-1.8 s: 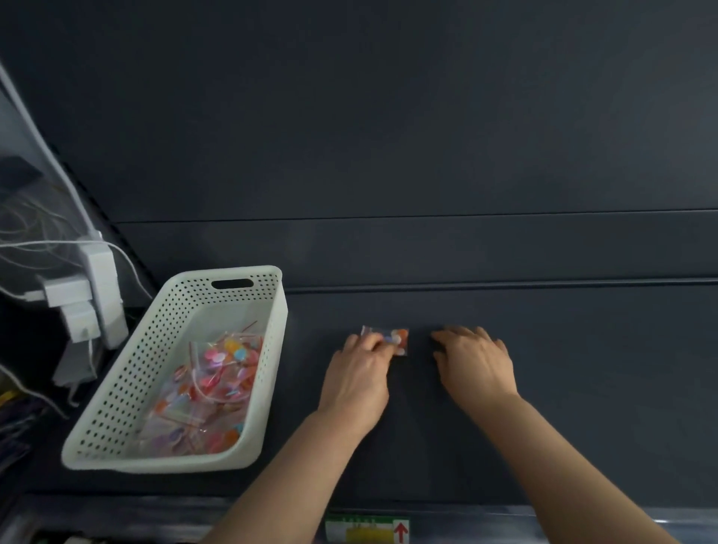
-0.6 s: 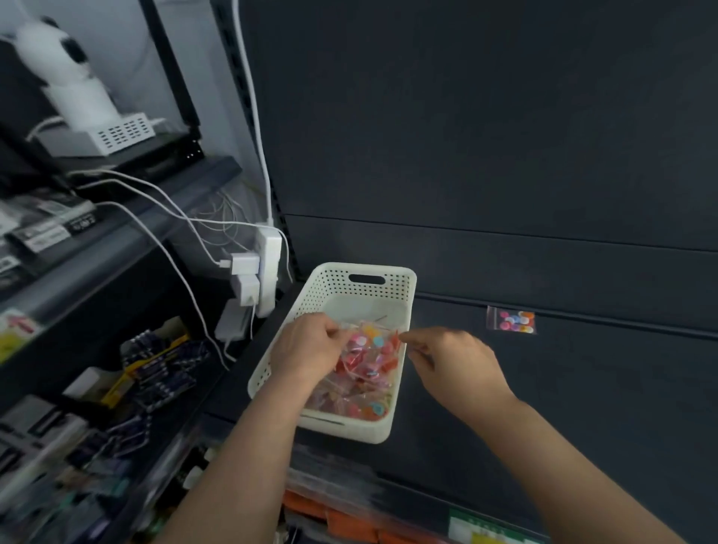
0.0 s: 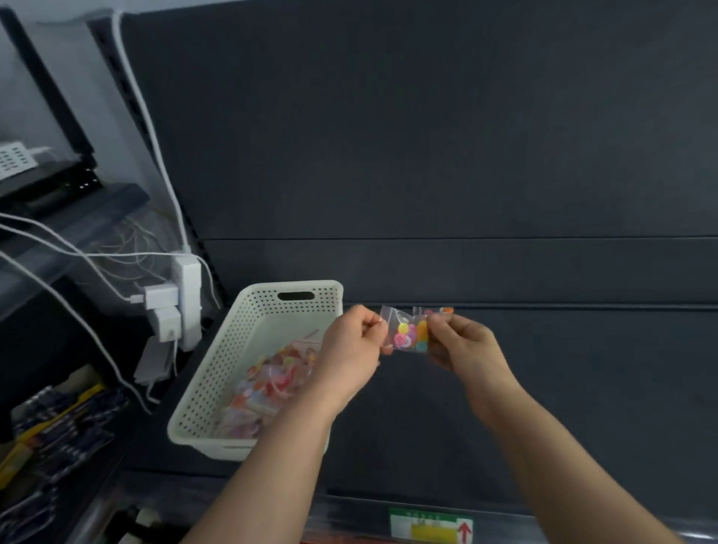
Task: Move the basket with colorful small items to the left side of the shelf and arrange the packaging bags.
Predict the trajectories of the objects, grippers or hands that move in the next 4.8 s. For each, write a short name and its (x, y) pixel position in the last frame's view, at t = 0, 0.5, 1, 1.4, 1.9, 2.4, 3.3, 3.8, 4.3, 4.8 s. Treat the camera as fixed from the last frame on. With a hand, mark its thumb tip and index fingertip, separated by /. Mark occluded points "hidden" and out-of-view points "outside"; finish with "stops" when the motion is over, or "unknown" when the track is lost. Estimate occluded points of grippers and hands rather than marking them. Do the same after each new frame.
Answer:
small clear bag of colorful buttons: (406, 332) (445, 357) (437, 329) stops
small clear bag of colorful buttons: hidden hidden hidden hidden hidden hidden (430, 317) (463, 332) (451, 348) (442, 329)
left hand: (380, 320)/(386, 328) (423, 351)/(426, 354) (421, 318)/(404, 311) (417, 306)/(410, 300) (290, 336)/(292, 333) (302, 340)/(300, 342) (415, 301)/(413, 302) (437, 311)/(443, 319) (427, 337)/(430, 338) (420, 323)/(406, 314)
right hand: (429, 319)/(417, 330) (462, 354)/(468, 341) (453, 321)/(469, 301) (460, 327)/(454, 319) (375, 340)/(364, 336) (342, 357)/(328, 344) (442, 317)/(436, 324) (476, 328)/(472, 327) (458, 350)/(471, 333) (452, 331)/(472, 310)

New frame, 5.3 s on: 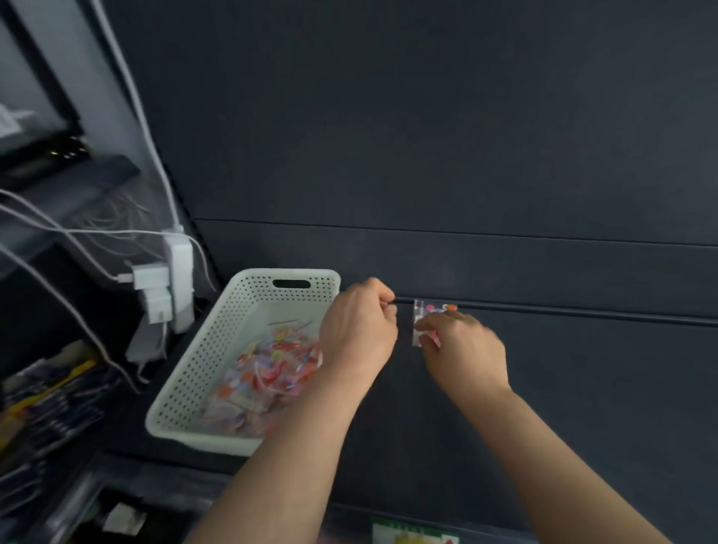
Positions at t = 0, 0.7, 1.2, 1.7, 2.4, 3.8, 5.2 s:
small clear bag of colorful buttons: hidden (291, 362) (333, 331) (457, 333) (461, 344) (438, 343) (439, 343)
left hand: (387, 297)/(388, 290) (308, 373)/(285, 358) (344, 323)/(333, 311) (435, 323)/(447, 327) (437, 327)/(452, 333) (412, 332)/(409, 329) (300, 314)/(300, 317)
right hand: (430, 330)/(418, 320) (309, 352)/(309, 341) (351, 313)/(346, 315) (487, 334)/(472, 337) (472, 350)/(466, 346) (451, 343)/(469, 316) (326, 344)/(335, 305)

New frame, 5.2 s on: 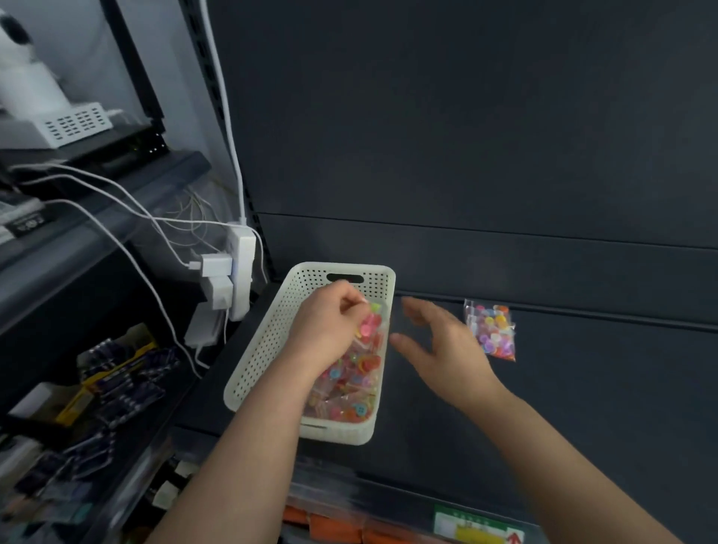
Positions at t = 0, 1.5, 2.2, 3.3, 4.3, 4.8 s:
small clear bag of colorful buttons: (368, 322) (494, 353) hidden hidden hidden (494, 350)
small clear bag of colorful buttons: hidden hidden hidden (438, 310) (525, 355) (505, 371)
left hand: (367, 304)/(369, 307) (476, 341)/(466, 327) (410, 306)/(410, 297) (425, 301)/(436, 308) (514, 345)/(510, 337) (491, 358)/(487, 359)
right hand: (394, 334)/(401, 298) (515, 351)/(525, 341) (463, 347)/(456, 340) (462, 318)/(450, 302) (536, 339)/(532, 347) (517, 365)/(520, 361)

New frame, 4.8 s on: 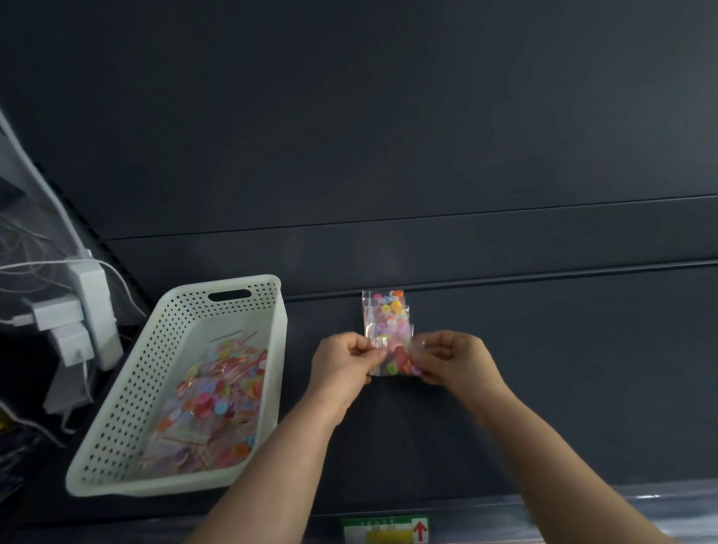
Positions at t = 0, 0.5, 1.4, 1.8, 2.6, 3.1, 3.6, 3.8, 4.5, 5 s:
small clear bag of colorful buttons: hidden hidden hidden (242, 343) (416, 380) (406, 383) (396, 362) stops
left hand: (384, 349)/(380, 351) (380, 335)/(352, 322) (259, 371)/(246, 372) (240, 325)/(243, 327) (392, 376)/(395, 383) (375, 372)/(382, 377) (372, 354)/(368, 355) (376, 352)/(360, 341) (353, 330)/(351, 318) (208, 396)/(195, 403)
right hand: (405, 351)/(410, 346) (398, 338)/(415, 320) (311, 371)/(301, 363) (304, 355)/(308, 326) (440, 359)/(433, 368) (410, 393)/(415, 375) (403, 366)/(414, 351) (400, 360)/(406, 361) (386, 349)/(381, 322) (280, 383)/(265, 365)

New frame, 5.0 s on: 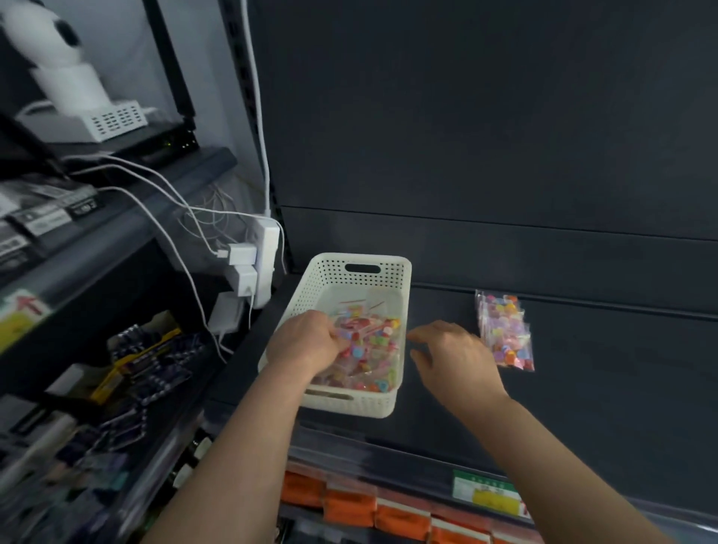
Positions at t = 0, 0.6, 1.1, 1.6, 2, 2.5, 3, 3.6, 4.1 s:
small clear bag of colorful buttons: hidden (426, 325) (531, 352) (515, 375) (512, 364) stops
small clear bag of colorful buttons: hidden hidden hidden hidden hidden hidden hidden (462, 345) (518, 390)
left hand: (352, 339)/(340, 343) (434, 326)/(422, 296) (514, 338)/(518, 341) (495, 366)/(486, 353) (496, 351)/(468, 330) (433, 324)/(432, 316) (391, 377)/(373, 369) (456, 326)/(457, 328) (502, 392)/(490, 375)
right hand: (418, 341)/(404, 325) (439, 315)/(437, 311) (557, 337)/(548, 343) (536, 379)/(539, 364) (536, 366)/(543, 346) (479, 351)/(467, 342) (418, 360)/(409, 351) (478, 329)/(470, 334) (536, 386)/(539, 385)

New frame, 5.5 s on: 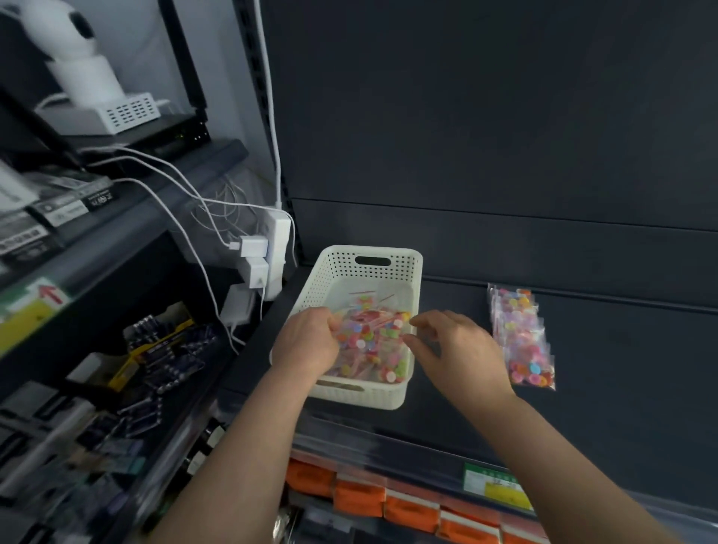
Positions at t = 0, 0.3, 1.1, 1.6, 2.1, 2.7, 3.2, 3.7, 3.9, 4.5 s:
small clear bag of colorful buttons: hidden (388, 329) (478, 321) (534, 396) (535, 382) (534, 383) (533, 384) (533, 384) (533, 384) hidden
small clear bag of colorful buttons: hidden hidden hidden hidden hidden hidden hidden hidden (386, 325) (444, 298)
left hand: (330, 332)/(341, 324) (382, 334)/(391, 319) (449, 300)/(453, 301) (512, 396)/(509, 395) (514, 374)/(486, 352) (461, 324)/(460, 317) (367, 322)/(364, 312) (362, 292)/(367, 296) (383, 312)/(374, 309) (421, 284)/(433, 296)
right hand: (405, 334)/(412, 323) (407, 338)/(411, 328) (489, 321)/(481, 326) (555, 394)/(552, 378) (551, 373)/(564, 363) (489, 344)/(475, 336) (400, 332)/(405, 325) (403, 333)/(408, 323) (403, 335)/(406, 321) (457, 304)/(455, 299)

